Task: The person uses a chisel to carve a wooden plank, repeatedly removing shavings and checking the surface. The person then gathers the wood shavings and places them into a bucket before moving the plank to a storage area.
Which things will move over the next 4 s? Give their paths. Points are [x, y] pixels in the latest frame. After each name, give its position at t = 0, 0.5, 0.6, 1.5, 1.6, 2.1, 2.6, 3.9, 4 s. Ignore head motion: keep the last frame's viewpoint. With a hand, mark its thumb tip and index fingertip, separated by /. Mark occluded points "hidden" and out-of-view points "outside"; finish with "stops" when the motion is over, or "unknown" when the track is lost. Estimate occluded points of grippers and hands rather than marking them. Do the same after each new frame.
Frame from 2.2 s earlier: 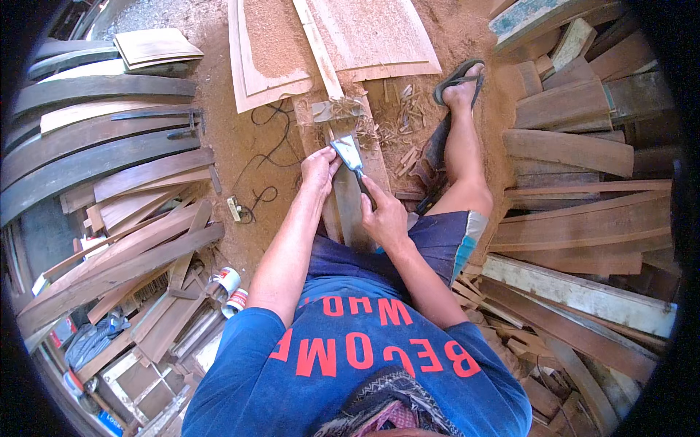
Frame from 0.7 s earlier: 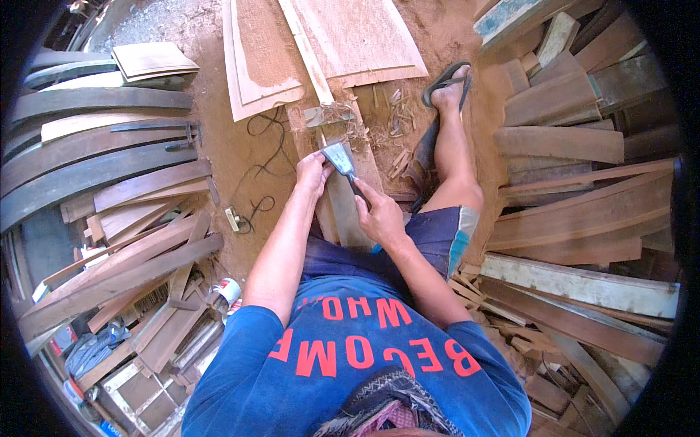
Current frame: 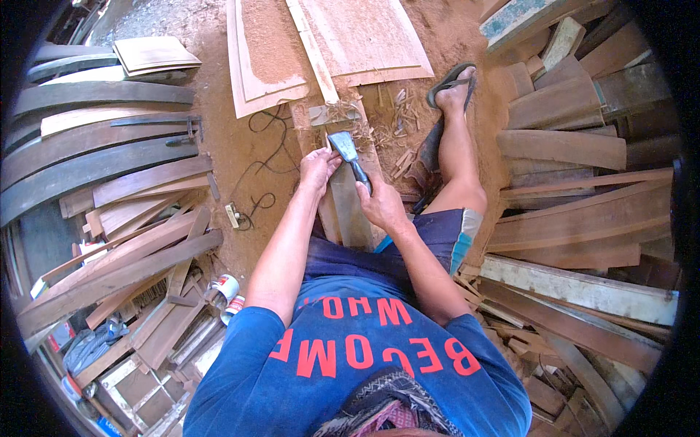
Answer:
wide chisel with wooden handle: [354, 164] [351, 167] [344, 156] [349, 153] [363, 152] [452, 159] [450, 161] [423, 153] [420, 153]
left hand: [328, 147]/[333, 148] [331, 148]/[336, 147] [330, 148]/[334, 147] [327, 146]/[335, 147] [327, 150]/[336, 151] [385, 122]/[376, 121] [394, 167]/[389, 166] [350, 205]/[359, 195] [348, 205]/[357, 194]
right hand: [360, 186]/[369, 176] [354, 191]/[362, 178] [347, 177]/[355, 162] [355, 168]/[358, 152] [372, 170]/[368, 163] [461, 170]/[448, 170] [460, 171]/[445, 165] [402, 188]/[406, 168] [400, 189]/[404, 169]

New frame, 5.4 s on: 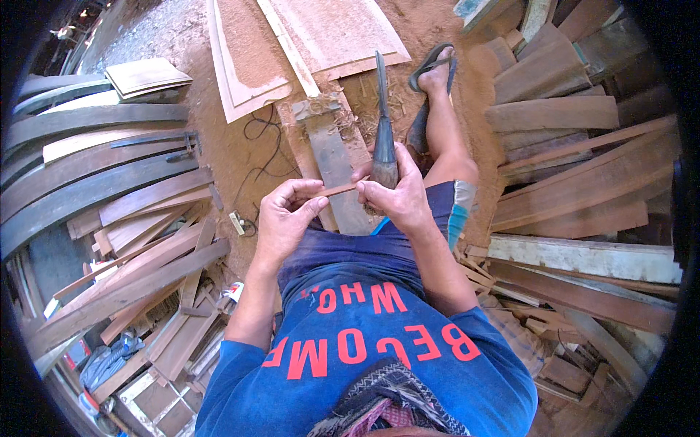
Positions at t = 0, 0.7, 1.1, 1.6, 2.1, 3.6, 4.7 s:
wide chisel with wooden handle: [384, 128] [370, 150] [355, 155] [368, 159] [347, 158] [347, 156] [334, 143]
small wooden stick: [337, 190] [330, 180] [328, 172] [323, 156] [310, 152] [321, 136] [322, 140]
left hand: [323, 202]/[319, 183] [319, 188]/[320, 173] [330, 188]/[335, 181] [323, 169]/[323, 165] [317, 165]/[315, 161] [322, 145]/[326, 140] [321, 145]/[323, 141]
right hand: [362, 183]/[373, 153] [353, 177]/[359, 165] [340, 181]/[344, 171] [360, 184]/[368, 172] [358, 180]/[366, 165] [359, 173]/[359, 156] [341, 158]/[345, 141]

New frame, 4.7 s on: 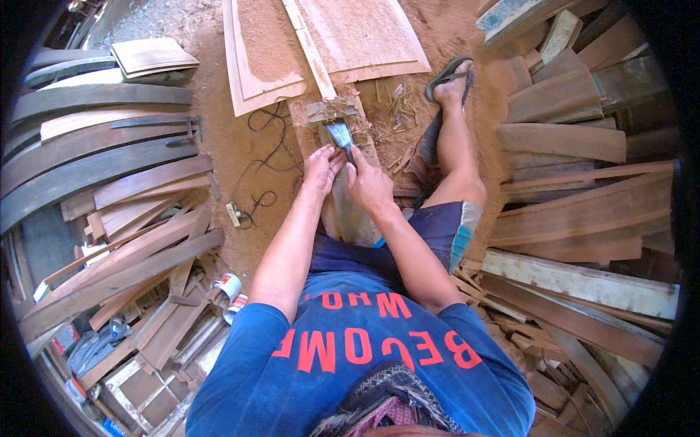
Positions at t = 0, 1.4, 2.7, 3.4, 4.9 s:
wide chisel with wooden handle: [347, 150] [368, 161] [355, 144] [348, 147] [348, 145]
right hand: [353, 166]/[358, 148] [378, 181]/[380, 163] [361, 162]/[361, 143] [352, 168]/[353, 148] [353, 173]/[354, 152]

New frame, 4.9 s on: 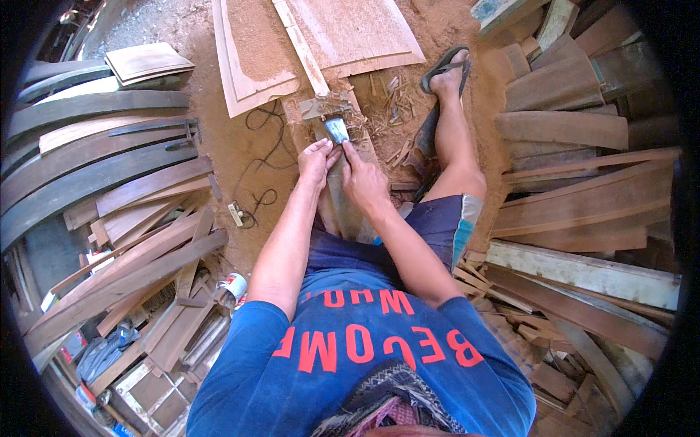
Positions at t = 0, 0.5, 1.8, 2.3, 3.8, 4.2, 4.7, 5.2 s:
wide chisel with wooden handle: [343, 142] [351, 165] [414, 142] [450, 139] [411, 133] [384, 132] [355, 158] [353, 155]
small wooden stick: [327, 134] [325, 136] [349, 143] hidden hidden hidden hidden hidden
small wooden stick: hidden hidden hidden hidden [370, 175] [339, 171] [325, 138] [326, 133]
left hand: [328, 143]/[330, 139] [324, 145]/[330, 139] [344, 153]/[354, 152] [391, 128]/[388, 125] [362, 178]/[368, 168] [337, 186]/[335, 177] [324, 142]/[323, 141] [326, 143]/[326, 137]
right hand: [349, 169]/[350, 148] [362, 187]/[361, 166] [418, 156]/[417, 142] [462, 147]/[454, 137] [390, 174]/[397, 146] [375, 171]/[381, 148] [365, 184]/[368, 163] [364, 180]/[364, 160]

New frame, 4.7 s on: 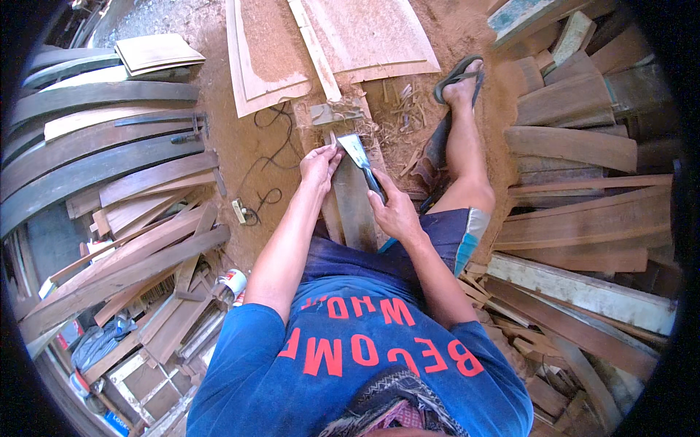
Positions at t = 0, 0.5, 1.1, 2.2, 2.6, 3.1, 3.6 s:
wide chisel with wooden handle: [364, 166] [362, 163] [353, 153] [359, 164] [362, 151] [361, 168] [350, 153]
right hand: [372, 194]/[376, 172] [371, 189]/[372, 169] [357, 180]/[358, 155] [366, 189]/[367, 167] [370, 174]/[371, 160] [368, 190]/[368, 169] [355, 173]/[358, 150]

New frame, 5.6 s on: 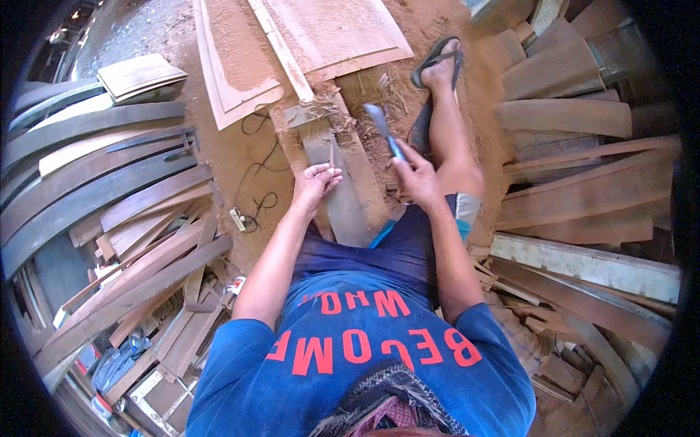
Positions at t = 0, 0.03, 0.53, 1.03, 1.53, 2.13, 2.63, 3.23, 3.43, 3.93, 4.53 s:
wide chisel with wooden handle: [392, 142] [401, 139] [448, 130] [447, 128] [448, 136] [427, 165] [419, 166] [382, 171] [381, 167] [356, 167] [343, 168]
small wooden stick: hidden hidden hidden hidden [403, 151] [401, 210] [375, 227] [333, 188] [310, 177] [316, 145] [316, 138]
left hand: [331, 167]/[332, 164] [336, 167]/[336, 164] [380, 139]/[376, 134] [389, 164]/[382, 162] [404, 163]/[399, 155] [393, 211]/[396, 197] [358, 226]/[376, 212] [336, 197]/[345, 188] [304, 185]/[322, 176] [315, 158]/[318, 155] [317, 151]/[321, 145]
right hand: [391, 162]/[392, 143] [403, 158]/[405, 140] [456, 141]/[449, 131] [454, 140]/[448, 129] [433, 156]/[435, 143] [411, 219]/[417, 185] [394, 225]/[407, 180] [364, 207]/[370, 184] [372, 202]/[381, 184] [365, 193]/[371, 173] [356, 192]/[358, 171]

